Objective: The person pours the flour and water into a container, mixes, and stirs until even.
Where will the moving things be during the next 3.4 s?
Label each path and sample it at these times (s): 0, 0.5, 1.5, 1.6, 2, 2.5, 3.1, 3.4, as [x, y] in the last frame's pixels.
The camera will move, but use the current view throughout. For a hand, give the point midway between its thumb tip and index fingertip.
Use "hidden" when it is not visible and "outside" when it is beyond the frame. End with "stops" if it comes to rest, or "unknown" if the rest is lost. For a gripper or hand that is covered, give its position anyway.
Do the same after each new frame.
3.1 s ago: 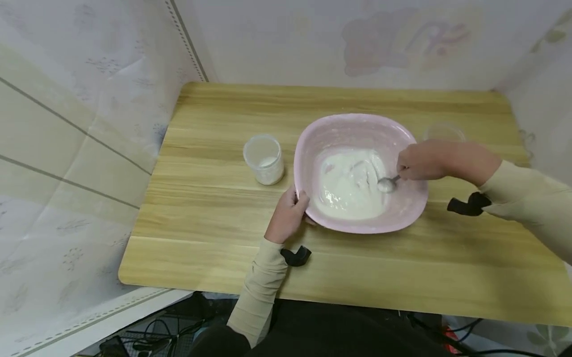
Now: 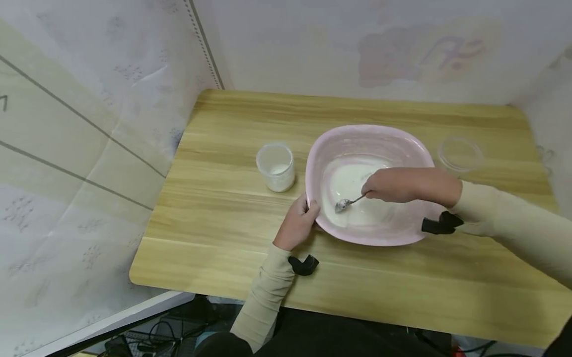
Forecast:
metal spoon: [379, 169] [384, 185] [342, 199] [345, 188] [366, 182] [369, 175] [381, 173] [382, 179]

